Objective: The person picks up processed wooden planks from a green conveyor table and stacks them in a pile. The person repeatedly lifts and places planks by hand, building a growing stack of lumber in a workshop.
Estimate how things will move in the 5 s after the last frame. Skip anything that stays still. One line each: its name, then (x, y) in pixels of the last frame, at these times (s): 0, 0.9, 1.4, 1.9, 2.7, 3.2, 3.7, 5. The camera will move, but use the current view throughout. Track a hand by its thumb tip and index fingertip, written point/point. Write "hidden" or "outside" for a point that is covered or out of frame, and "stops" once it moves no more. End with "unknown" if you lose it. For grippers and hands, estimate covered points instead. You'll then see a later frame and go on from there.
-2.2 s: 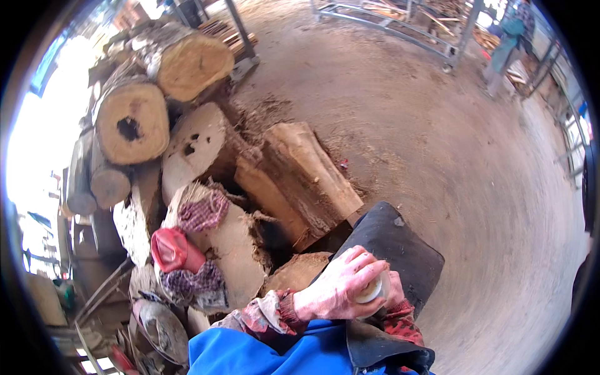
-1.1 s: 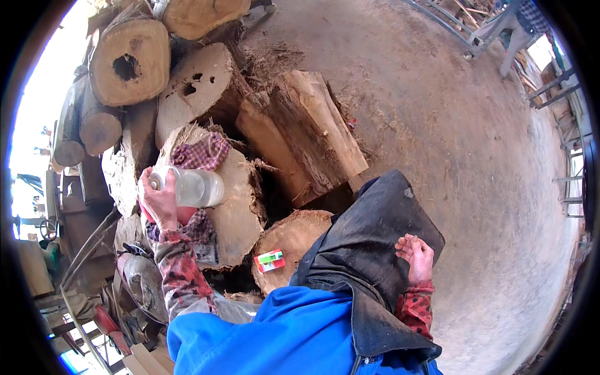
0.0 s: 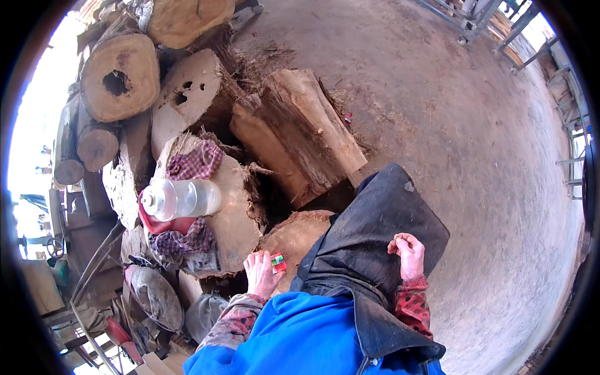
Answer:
small red, green and white packet: (277, 263) (270, 254) (200, 245) (188, 225) (184, 225) (184, 225) hidden hidden
left hand: (282, 272)/(270, 255) (272, 264)/(261, 255) (208, 251)/(194, 248) (192, 230)/(183, 218) (191, 233)/(178, 223) (285, 220)/(280, 211) (345, 178)/(338, 175) (394, 145)/(391, 159)
right hand: (399, 237)/(395, 237) (397, 238)/(395, 235) (396, 236)/(392, 235) (396, 236)/(393, 235) (401, 237)/(397, 235) (422, 243)/(417, 241) (463, 193)/(459, 195) (495, 143)/(495, 148)

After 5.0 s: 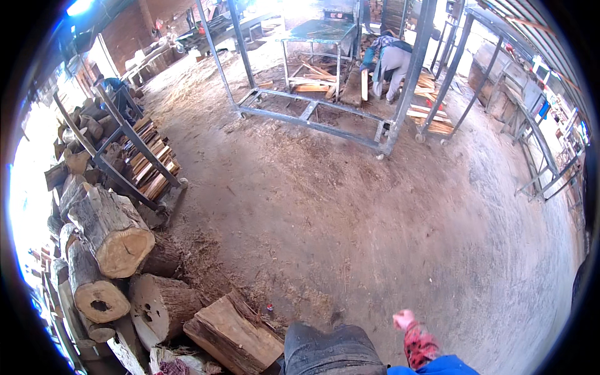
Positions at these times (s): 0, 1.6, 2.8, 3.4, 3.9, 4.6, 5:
left hand: outside (212, 205)/(213, 211) (197, 151)/(198, 154) (168, 115)/(169, 117) (179, 105)/(179, 109) (194, 79)/(194, 82) (210, 80)/(210, 82)
right hand: (393, 317)/(393, 320) (275, 139)/(278, 143) (236, 97)/(238, 98) (219, 91)/(220, 93) (218, 87)/(219, 88) (233, 80)/(233, 81) (241, 89)/(244, 91)

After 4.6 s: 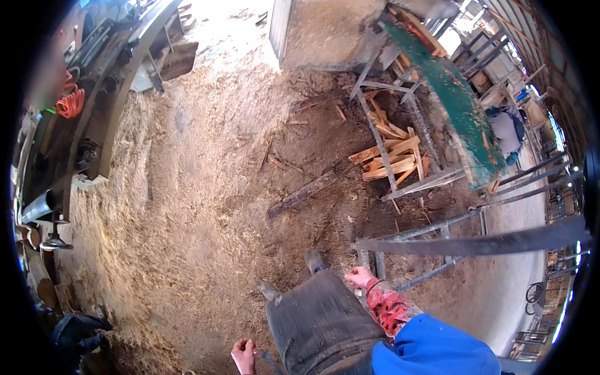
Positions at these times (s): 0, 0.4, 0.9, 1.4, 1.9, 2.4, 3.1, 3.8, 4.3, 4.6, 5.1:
bark-covered wood slab: (305, 191) (305, 191) (301, 197) (304, 210) (267, 239) (257, 286) (279, 340) outside outside outside hidden
left hand: (251, 342)/(252, 343) (279, 307)/(278, 307) (283, 280)/(280, 276) (286, 272)/(285, 273) (268, 269)/(276, 264) (252, 294)/(255, 294) (279, 363)/(282, 364) outside (302, 366)/(303, 368) (284, 360)/(283, 362) (265, 350)/(265, 350)
right hand: (343, 276)/(347, 278) (307, 240)/(312, 237) (293, 208)/(286, 196) (298, 217)/(298, 216) (278, 235)/(279, 236) (258, 285)/(261, 280) (273, 312)/(275, 306) (258, 333)/(257, 326) (266, 318)/(267, 313) (280, 293)/(280, 289) (317, 251)/(322, 250)

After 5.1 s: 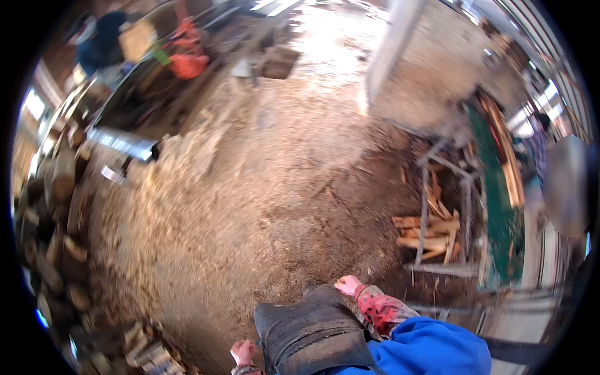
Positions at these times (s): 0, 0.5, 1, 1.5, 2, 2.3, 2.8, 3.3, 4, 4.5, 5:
pale plank with dark knots: hidden hidden hidden (496, 144) (496, 144) (496, 144) (486, 139) (482, 133) (473, 137) stops
left hand: (248, 340)/(248, 341) (245, 287)/(246, 294) (272, 205)/(269, 205) (323, 205)/(317, 204) (361, 125)/(358, 127) (386, 125)/(382, 129) (432, 126)/(428, 128) (466, 125)/(464, 129) (470, 137)/(469, 139) stops
right hand: (334, 285)/(338, 286) (337, 268)/(339, 271) (371, 259)/(369, 263) (409, 222)/(408, 228) (438, 185)/(435, 189) (482, 166)/(484, 170) (477, 155)/(486, 154) (466, 141)/(474, 146) (488, 140)/(493, 143) (500, 163)/(509, 161) (503, 169)/(508, 167)

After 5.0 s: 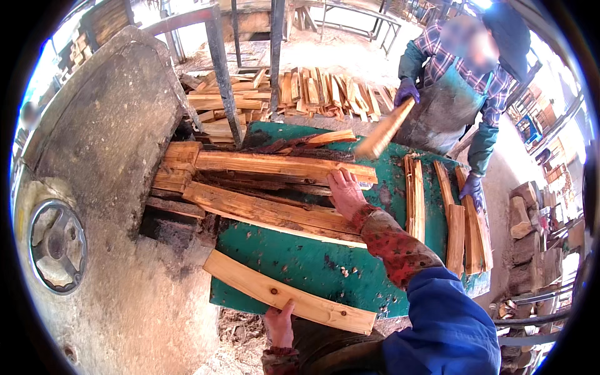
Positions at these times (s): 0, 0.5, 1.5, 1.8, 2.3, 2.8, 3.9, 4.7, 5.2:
pale plank with dark knots: (288, 298) (288, 298) (289, 299) (289, 300) (292, 308) (284, 307) (249, 306) stops
long orange-brown plank: (284, 172) (299, 174) (324, 186) (331, 205) (305, 289) (284, 291) (258, 287) (277, 283) (277, 283)
left hand: (292, 301)/(281, 293) (291, 301)/(275, 291) (288, 301)/(279, 294) (284, 304)/(279, 298) (286, 304)/(281, 298) (292, 302)/(285, 298) (247, 300)/(241, 294) (240, 295)/(239, 291) (236, 294)/(235, 289)
right hand: (333, 193)/(330, 175) (345, 178)/(340, 172) (369, 194)/(373, 190) (394, 232)/(394, 228) (347, 298)/(344, 287) (309, 302)/(301, 288) (320, 312)/(313, 299) (364, 308)/(371, 296) (400, 305)/(409, 294)

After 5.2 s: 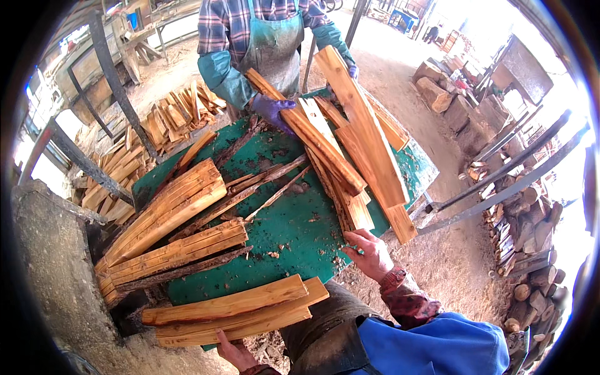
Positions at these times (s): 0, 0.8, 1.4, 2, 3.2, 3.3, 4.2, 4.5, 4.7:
pale plank with dark knots: (232, 331) (220, 331) (220, 331) (220, 331) (220, 331) (220, 331) (205, 340) stops
bundle of thin wood strips: (337, 183) (329, 166) (326, 157) (340, 166) (190, 282) (189, 294) (217, 321) stops
dark bark strip: (183, 269) (183, 269) (183, 269) (183, 269) (183, 269) (183, 269) (183, 269) (263, 216) (282, 213)
left hand: (216, 331)/(216, 327) (226, 335)/(222, 345) (324, 184)/(309, 182) (346, 172)/(322, 176) (281, 302)/(255, 298) (276, 307)/(252, 305) (244, 326)/(243, 320) (247, 327)/(246, 322) (248, 327)/(247, 322)
right hand: (345, 250)/(346, 235) (336, 196)/(353, 173) (329, 196)/(348, 171) (347, 192)/(347, 181) (301, 305)/(265, 270) (298, 310)/(259, 276) (263, 285)/(239, 268) (292, 242)/(290, 232) (315, 238)/(312, 230)

